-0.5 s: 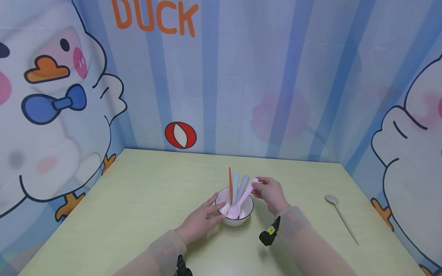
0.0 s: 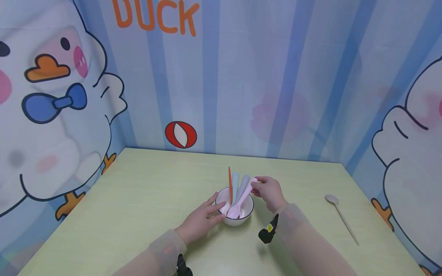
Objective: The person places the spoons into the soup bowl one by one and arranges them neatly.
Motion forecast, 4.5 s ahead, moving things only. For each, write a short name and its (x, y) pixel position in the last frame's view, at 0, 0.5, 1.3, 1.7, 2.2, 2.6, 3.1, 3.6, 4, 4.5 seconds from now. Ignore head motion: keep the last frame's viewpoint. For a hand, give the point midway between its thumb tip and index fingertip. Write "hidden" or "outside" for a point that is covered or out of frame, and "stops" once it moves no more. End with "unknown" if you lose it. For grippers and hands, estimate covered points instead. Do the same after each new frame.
right hand: (249, 177) (250, 177) (263, 181) (273, 185) (289, 189) (304, 192) (320, 196) (331, 202) (335, 209) (336, 213)

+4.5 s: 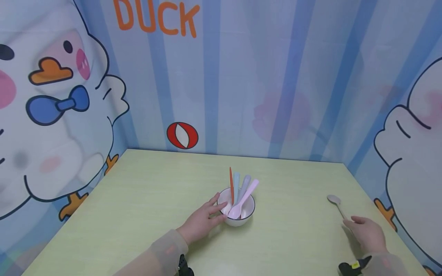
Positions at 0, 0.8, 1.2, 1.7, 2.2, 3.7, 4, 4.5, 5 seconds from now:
long-handled beige spoon: (343, 216) (343, 216) (337, 215) (324, 212) (306, 210) (280, 210) (279, 210) (280, 207) (280, 206)
right hand: (338, 214) (334, 216) (328, 214) (317, 211) (301, 208) (277, 210) (278, 210) (280, 209) (281, 208)

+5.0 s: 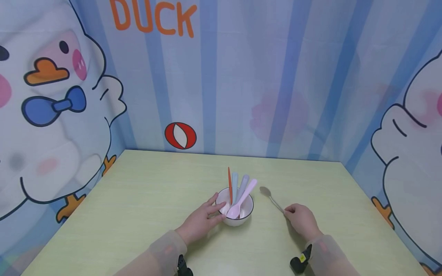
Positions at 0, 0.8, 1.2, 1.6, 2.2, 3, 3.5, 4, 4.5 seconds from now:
right hand: (280, 207) (281, 208) (281, 208) (282, 209) (284, 214) (288, 217) (290, 215) (289, 212) (287, 205)

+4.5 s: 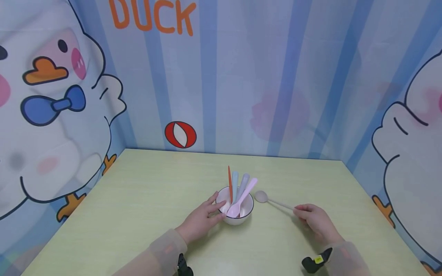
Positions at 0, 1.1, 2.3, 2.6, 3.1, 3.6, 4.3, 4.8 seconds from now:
long-handled beige spoon: (280, 204) (284, 199) (286, 182) (274, 184) (258, 191) (252, 195) (249, 197) (247, 198)
right hand: (287, 204) (293, 190) (295, 171) (284, 171) (267, 175) (260, 178) stops

